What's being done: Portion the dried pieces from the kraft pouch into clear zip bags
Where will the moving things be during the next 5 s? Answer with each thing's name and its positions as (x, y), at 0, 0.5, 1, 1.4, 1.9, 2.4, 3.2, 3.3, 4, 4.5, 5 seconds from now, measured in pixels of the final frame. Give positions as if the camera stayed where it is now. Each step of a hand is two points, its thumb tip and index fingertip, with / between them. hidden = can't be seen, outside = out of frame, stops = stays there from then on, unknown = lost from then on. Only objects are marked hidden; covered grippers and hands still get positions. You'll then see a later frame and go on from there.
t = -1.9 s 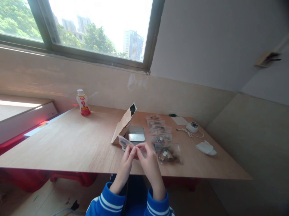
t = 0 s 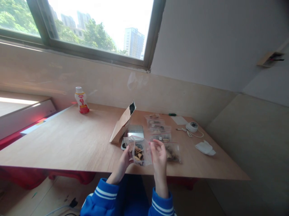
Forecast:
clear zip bag: (139, 152) (131, 150) (131, 152) (135, 154) (136, 156) (130, 153) (128, 152) (128, 151) (128, 152) (126, 151) (111, 141)
kraft pouch with red label: (122, 124) (122, 124) (122, 124) (122, 124) (122, 124) (122, 124) (122, 124) (122, 124) (121, 124) (118, 124) (112, 121)
right hand: (152, 143)/(154, 141) (135, 152)/(132, 144) (133, 148)/(134, 139) (137, 146)/(138, 144) (135, 150)/(133, 147) (138, 143)/(138, 142) (142, 108)/(142, 107) (139, 102)/(139, 102) (133, 109)/(133, 100) (128, 117)/(122, 112) (117, 125)/(113, 122)

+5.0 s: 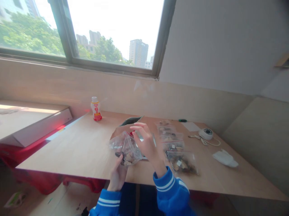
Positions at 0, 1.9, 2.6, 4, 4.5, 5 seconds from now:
dried brown piece: hidden (131, 146) (128, 106) hidden hidden hidden
left hand: (122, 154)/(122, 144) (118, 146)/(125, 142) (118, 145)/(125, 142) (122, 149)/(123, 145) (120, 148)/(125, 146) unknown
right hand: (134, 133)/(130, 131) (131, 144)/(129, 144) (130, 109)/(128, 106) (123, 151)/(121, 148) (125, 153)/(123, 149) (135, 137)/(133, 137)

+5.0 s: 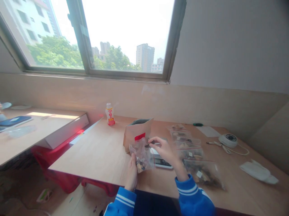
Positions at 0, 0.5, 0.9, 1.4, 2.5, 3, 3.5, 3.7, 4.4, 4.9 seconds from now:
dried brown piece: (148, 145) (139, 121) hidden hidden hidden hidden hidden hidden hidden hidden
right hand: (150, 144)/(149, 143) (140, 124)/(136, 118) (154, 143)/(149, 144) (144, 161)/(144, 164) (144, 157)/(142, 156) (141, 162)/(140, 162) (141, 162)/(141, 158) (143, 163)/(141, 158) (151, 158)/(148, 155) (148, 157)/(145, 156)

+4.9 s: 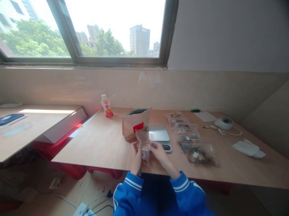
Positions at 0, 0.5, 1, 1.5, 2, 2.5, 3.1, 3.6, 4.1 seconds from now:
clear zip bag: (143, 145) (139, 144) (138, 143) (138, 142) (138, 142) (139, 141) (139, 141) (139, 141) (150, 141)
small bunch of dark dried pieces: hidden hidden hidden (150, 130) (133, 112) (138, 110) (137, 104) hidden hidden
left hand: (141, 144)/(139, 144) (137, 143)/(135, 145) (135, 144)/(134, 145) (131, 144)/(132, 145) (132, 145)/(133, 145) (132, 144)/(133, 145) (132, 144)/(133, 145) (133, 143)/(134, 143) (140, 148)/(141, 144)
right hand: (146, 144)/(144, 143) (144, 139)/(141, 143) (141, 142)/(140, 142) (151, 125)/(148, 125) (136, 110)/(132, 114) (136, 109)/(130, 108) (137, 95)/(130, 99) (156, 119)/(150, 118) (155, 141)/(154, 141)

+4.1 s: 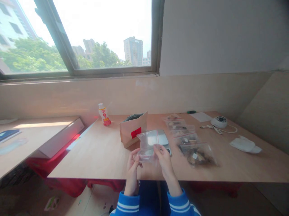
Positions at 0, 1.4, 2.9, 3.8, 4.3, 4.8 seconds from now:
clear zip bag: (148, 146) (108, 159) (103, 153) stops
clear zip bag of dried pieces: (200, 155) (199, 155) (151, 161) (164, 156) (160, 157) (155, 156)
left hand: (139, 154)/(140, 150) (100, 162)/(96, 159) (144, 156)/(144, 160) (157, 162)/(156, 170) unknown
right hand: (153, 146)/(153, 146) (185, 153)/(192, 146) (153, 170)/(147, 161) (171, 149)/(171, 151) (167, 148)/(165, 148) (156, 160)/(153, 152)

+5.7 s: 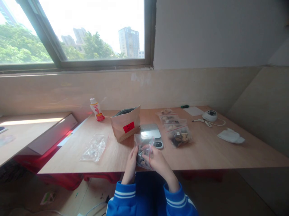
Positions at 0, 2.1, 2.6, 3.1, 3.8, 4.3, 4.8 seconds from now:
clear zip bag of dried pieces: (145, 152) (138, 150) (137, 149) (134, 145) (133, 149) (135, 148) (138, 148)
left hand: (138, 147)/(141, 144) (132, 147)/(136, 146) (132, 148)/(136, 145) (134, 151)/(133, 141) (134, 150)/(132, 144) (136, 149)/(134, 142) (138, 149)/(136, 143)
right hand: (143, 156)/(142, 149) (128, 111)/(125, 111) (134, 112)/(131, 116) (140, 139)/(138, 138) (134, 148)/(131, 145) (137, 143)/(135, 143) (138, 140)/(138, 140)

